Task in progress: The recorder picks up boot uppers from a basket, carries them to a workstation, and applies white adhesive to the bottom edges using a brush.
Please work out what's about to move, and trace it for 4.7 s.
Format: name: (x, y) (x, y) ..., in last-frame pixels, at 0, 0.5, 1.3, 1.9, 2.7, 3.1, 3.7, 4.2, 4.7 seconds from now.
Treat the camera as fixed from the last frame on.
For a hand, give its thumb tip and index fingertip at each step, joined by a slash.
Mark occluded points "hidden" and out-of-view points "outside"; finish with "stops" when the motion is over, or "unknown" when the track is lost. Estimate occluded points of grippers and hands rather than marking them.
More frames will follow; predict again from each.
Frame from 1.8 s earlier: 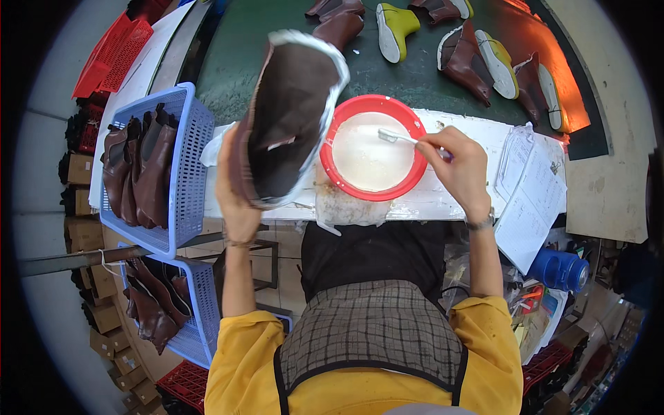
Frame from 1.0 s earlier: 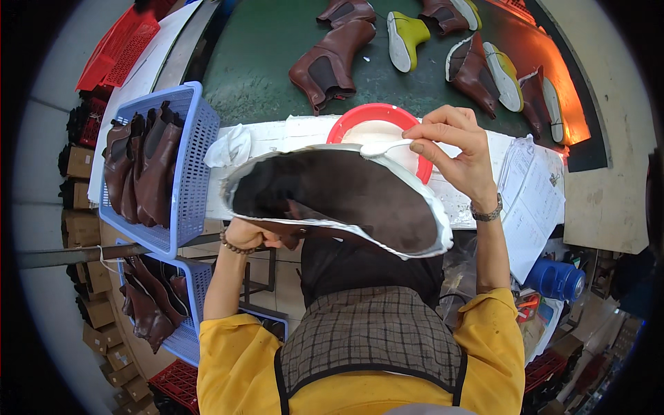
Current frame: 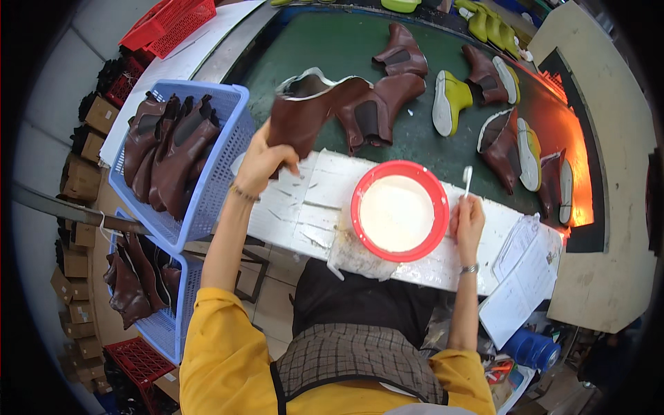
white adhesive toothbrush: (467, 185) (469, 193) (468, 189) (466, 190) (480, 185) (476, 185) (493, 199) (477, 197) (473, 200)
brown leather boot upper: (309, 109) (331, 47) (340, 51) stops
brown leather boot upper: (376, 109) (376, 109) (376, 109) (388, 107) (426, 124) stops
brown leather boot upper: hidden hidden hidden hidden hidden hidden hidden (142, 263) (130, 274)
brown leather boot upper: (187, 158) (187, 158) (187, 158) (187, 158) (187, 158) (187, 154) (166, 132) (183, 158) (183, 158)
left hand: (291, 156)/(298, 130) (321, 65)/(314, 39) (382, 108)/(374, 86) (420, 132)/(416, 117) (322, 213)/(319, 195) (172, 190)/(158, 181) (129, 163)/(121, 147) (151, 264)/(141, 258) (111, 290)/(107, 278)
right hand: (466, 197)/(460, 200) (463, 206)/(459, 206) (462, 204)/(459, 203) (459, 204)/(457, 202) (472, 195)/(468, 198) (472, 197)/(467, 198) (485, 212)/(479, 206) (473, 211)/(466, 212) (471, 215)/(464, 213)

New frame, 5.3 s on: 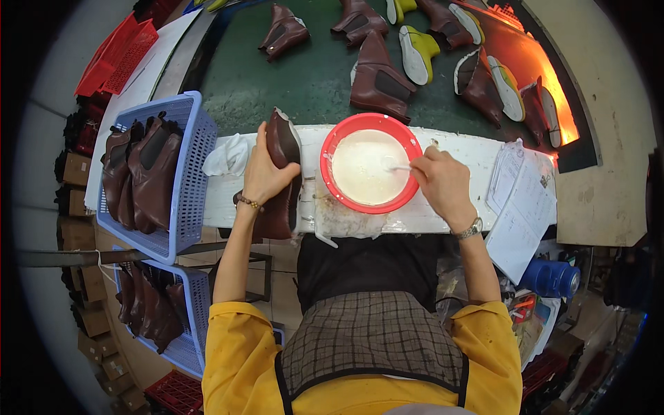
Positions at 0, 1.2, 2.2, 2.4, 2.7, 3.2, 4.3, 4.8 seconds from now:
white adhesive toothbrush: (405, 168) (401, 168) (381, 160) (389, 145) (374, 189) (397, 161) (356, 146) (341, 164)
brown leather boot upper: (278, 176) (280, 165) (315, 169) (319, 158) (305, 123) (273, 156) (336, 219) (366, 228)
left hand: (294, 166)/(265, 126) (292, 156)/(261, 121) (293, 224)/(285, 181) (299, 214)/(283, 172) (298, 173)/(266, 135) (248, 214)/(252, 182) (270, 247)/(294, 222) (285, 263)/(314, 247)
right hand: (417, 168)/(417, 164) (416, 166)/(417, 163) (397, 166)/(399, 158) (407, 156)/(410, 147) (394, 192)/(397, 178) (411, 159)/(415, 156) (383, 146)/(381, 137) (373, 156)/(368, 144)

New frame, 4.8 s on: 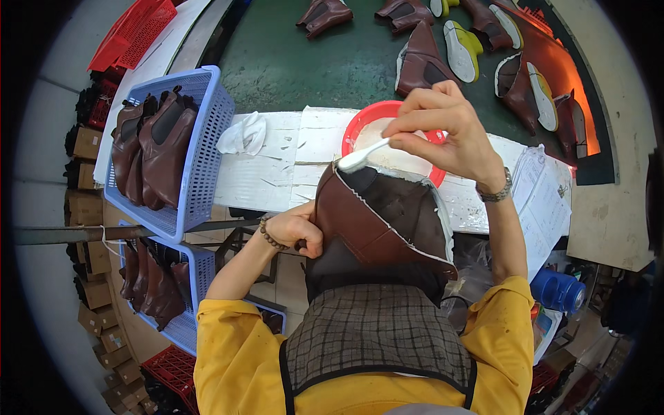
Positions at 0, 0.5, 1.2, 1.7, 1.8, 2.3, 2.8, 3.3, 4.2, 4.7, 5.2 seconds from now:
white adhesive toothbrush: (367, 151) (410, 154) (477, 127) (480, 128) (478, 128) (472, 128) (469, 125) (428, 156) (399, 161) (411, 152) (446, 163)
brown leather boot upper: (384, 220) (356, 209) (294, 84) (312, 53) (322, 51) stops
brown leather boot upper: (168, 150) (168, 150) (168, 150) (168, 150) (168, 150) (151, 128) (287, 150) (280, 157) (310, 167) (296, 143) (289, 142)
left hand: (297, 249)/(329, 235) (290, 222)/(317, 201) (276, 133)/(296, 117) (293, 83)/(268, 66) (241, 90)/(223, 67) (147, 161)/(120, 140) (279, 172)/(294, 169) (285, 144)/(270, 114) (307, 156)/(304, 136) (287, 133)/(280, 119) (252, 142)/(247, 133)
right hand: (402, 146)/(398, 133) (426, 157)/(427, 143) (475, 141)/(470, 140) (478, 142)/(474, 140) (477, 143)/(472, 141) (471, 143)/(468, 143) (470, 143)/(466, 138) (442, 160)/(444, 157) (413, 167)/(415, 157) (432, 161)/(432, 154) (459, 155)/(453, 167)

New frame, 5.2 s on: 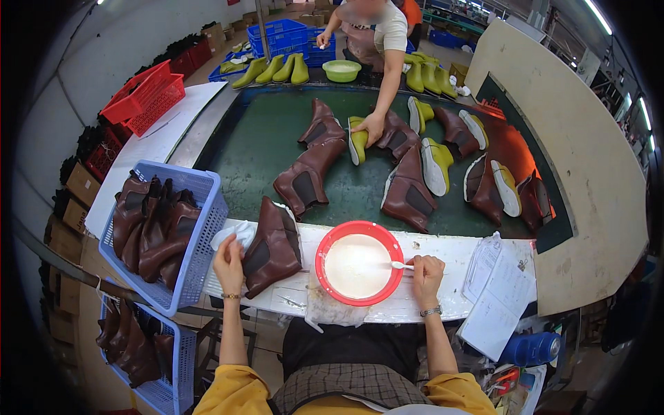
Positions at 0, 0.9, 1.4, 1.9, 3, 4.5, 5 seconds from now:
white adhesive toothbrush: (406, 267) (407, 264) (409, 271) (409, 265) (412, 265) (386, 242) (362, 291)
brown leather boot upper: (272, 249) (272, 249) (272, 249) (272, 249) (280, 247) (331, 256) (312, 225)
left hand: (241, 245)/(237, 236) (236, 262)/(239, 258) (247, 269)/(249, 268) (241, 265)/(243, 262) (295, 296)/(269, 240) (311, 303)/(297, 270) (304, 266)/(283, 235)
right hand: (417, 258)/(412, 269) (420, 255)/(414, 265) (423, 260)/(416, 271) (423, 256)/(415, 267) (428, 258)/(419, 265) (399, 253)/(400, 242) (382, 295)/(381, 286)

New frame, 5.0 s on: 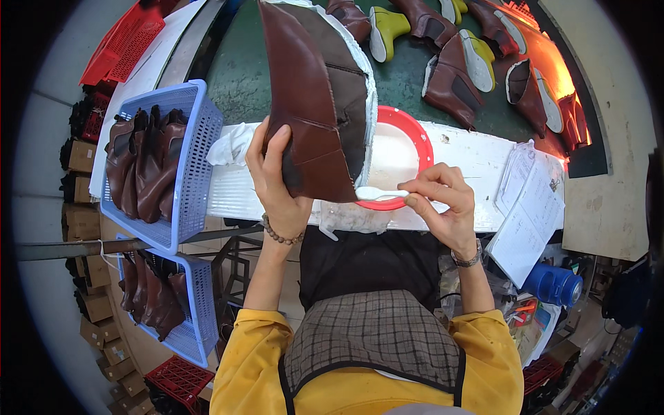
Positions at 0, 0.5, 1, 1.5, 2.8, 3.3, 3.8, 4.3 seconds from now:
white adhesive toothbrush: (386, 193) (407, 141) (405, 155) (362, 167) (454, 131) (455, 134) (451, 123) (447, 120)
brown leather boot upper: (353, 26) (353, 26) (353, 26) (353, 26) (353, 26) (353, 26) (368, 58) (379, 66)
brown leather boot upper: (316, 109) (297, 183) (309, 195) (378, 230) (278, 20) (282, 25) stops
left hand: (313, 165)/(280, 128) (262, 240)/(274, 184) (262, 253)/(292, 204) (309, 260)/(338, 250) (290, 40)/(290, 12) (342, 36)/(324, 14) (344, 74)/(316, 65) (282, 163)/(282, 158)
right hand: (410, 199)/(409, 187) (430, 154)/(428, 142) (429, 160)/(424, 146) (395, 155)/(385, 145) (451, 148)/(450, 146) (452, 151)/(451, 148) (447, 142)/(449, 137) (443, 140)/(444, 136)

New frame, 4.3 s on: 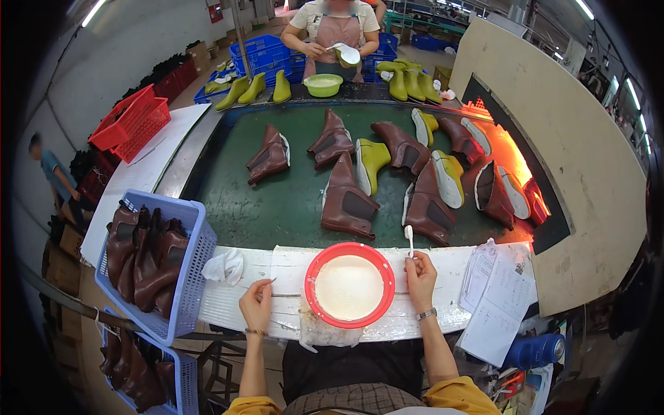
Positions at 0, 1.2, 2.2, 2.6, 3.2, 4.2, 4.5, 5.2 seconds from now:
white adhesive toothbrush: (411, 242) (414, 239) (417, 238) (414, 238) (375, 291) (370, 283) (379, 287) (350, 281)
brown leather boot upper: hidden (136, 375) (136, 369) (131, 360) (264, 284) (274, 292) (271, 286) (296, 287)
left hand: (267, 285)/(267, 280) (273, 286)/(274, 287) (150, 387)/(129, 370) (151, 367)/(136, 362) (276, 279)/(246, 242) (271, 285)/(264, 263) (279, 333)/(253, 279) (284, 342)/(278, 308)
right hand: (408, 260)/(410, 256) (414, 256)/(413, 253) (416, 256)/(415, 253) (416, 254)/(413, 254) (391, 294)/(394, 291) (385, 288)/(387, 283) (394, 286)/(399, 284) (365, 288)/(364, 284)

